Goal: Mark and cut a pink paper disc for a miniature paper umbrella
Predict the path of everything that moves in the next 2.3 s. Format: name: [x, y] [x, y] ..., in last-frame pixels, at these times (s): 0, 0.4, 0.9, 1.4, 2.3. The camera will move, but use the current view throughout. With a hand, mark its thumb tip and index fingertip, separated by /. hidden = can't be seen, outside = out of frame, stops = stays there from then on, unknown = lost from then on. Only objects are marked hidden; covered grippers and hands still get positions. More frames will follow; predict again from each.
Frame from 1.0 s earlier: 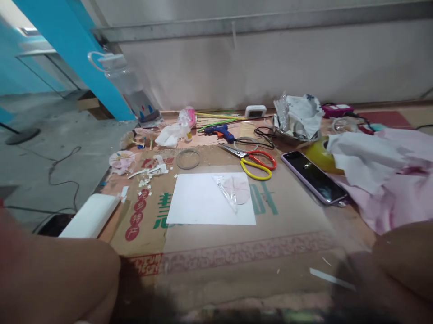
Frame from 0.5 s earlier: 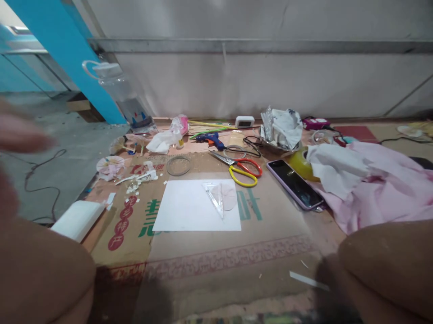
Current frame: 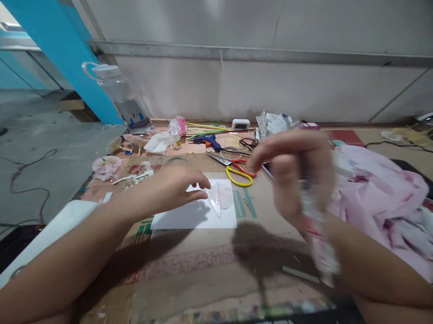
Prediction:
clear pink pen: [317, 232] [246, 204] [255, 186] [253, 189] [248, 188]
clear plastic triangle ruler: [214, 197] [217, 198] [217, 208] [218, 214] [220, 213]
left hand: [205, 195]/[206, 193] [215, 201]/[212, 189] [219, 208]/[215, 194] stops
right hand: [276, 164]/[258, 155] [222, 183]/[221, 184] [230, 176]/[221, 187] [225, 185]/[229, 184] [225, 186]/[234, 192]

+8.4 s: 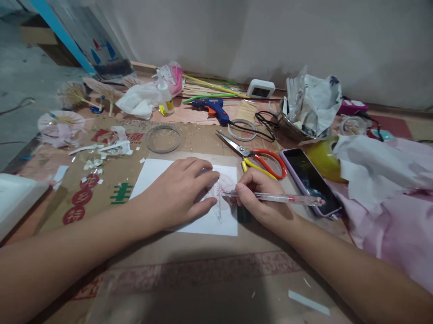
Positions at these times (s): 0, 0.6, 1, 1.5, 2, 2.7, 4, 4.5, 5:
right hand: [235, 183]/[241, 192] [234, 183]/[240, 189] [229, 186]/[243, 193] stops

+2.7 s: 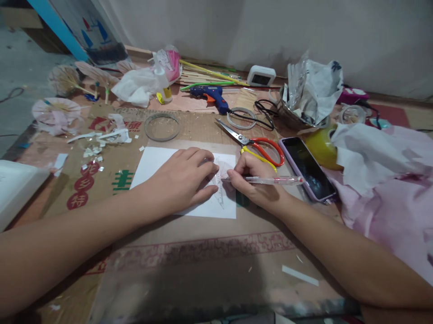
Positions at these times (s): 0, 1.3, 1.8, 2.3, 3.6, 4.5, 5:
left hand: [216, 187]/[213, 173] [217, 187]/[215, 174] [217, 186]/[214, 174] [217, 186]/[213, 174] [218, 184]/[215, 183] stops

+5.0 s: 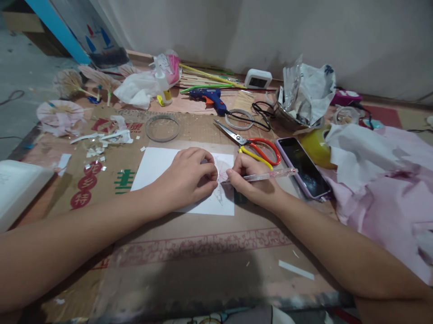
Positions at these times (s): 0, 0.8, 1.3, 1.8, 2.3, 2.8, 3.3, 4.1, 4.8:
clear pink pen: [260, 176] [260, 176] [261, 177] [260, 177] [260, 177] [261, 178] [268, 180] [258, 188] [246, 185]
clear plastic triangle ruler: [219, 189] [219, 189] [219, 189] [219, 189] [219, 189] [219, 189] [207, 187] [201, 181] [196, 181]
left hand: [217, 182]/[213, 181] [216, 182]/[213, 182] [217, 182]/[212, 182] [216, 183]/[212, 182] [216, 182]/[213, 182] [217, 183]/[212, 182] [208, 184]/[206, 174] [195, 186]/[199, 167] [184, 195]/[185, 177]
right hand: [225, 173]/[237, 178] [224, 175]/[238, 180] [224, 176]/[238, 181] [224, 177]/[238, 182] [224, 177]/[238, 183] [224, 179]/[238, 185] [233, 165]/[229, 165] [225, 165]/[222, 172] [226, 167]/[222, 163]

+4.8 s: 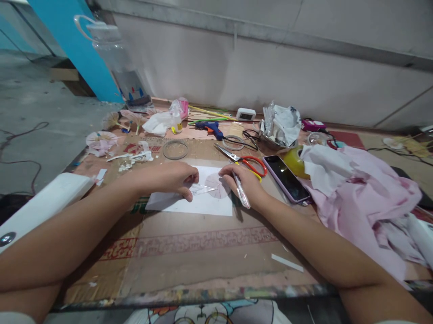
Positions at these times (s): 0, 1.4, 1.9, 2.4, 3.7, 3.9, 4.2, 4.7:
clear pink pen: [240, 191] hidden hidden [290, 178] [244, 193] stops
clear plastic triangle ruler: [201, 189] [212, 185] [216, 184] [210, 190] [208, 197] stops
left hand: [192, 200]/[193, 186] [209, 179]/[209, 177] [210, 178]/[210, 177] [209, 169]/[211, 176] [214, 182]/[217, 180] [213, 189]/[211, 180] stops

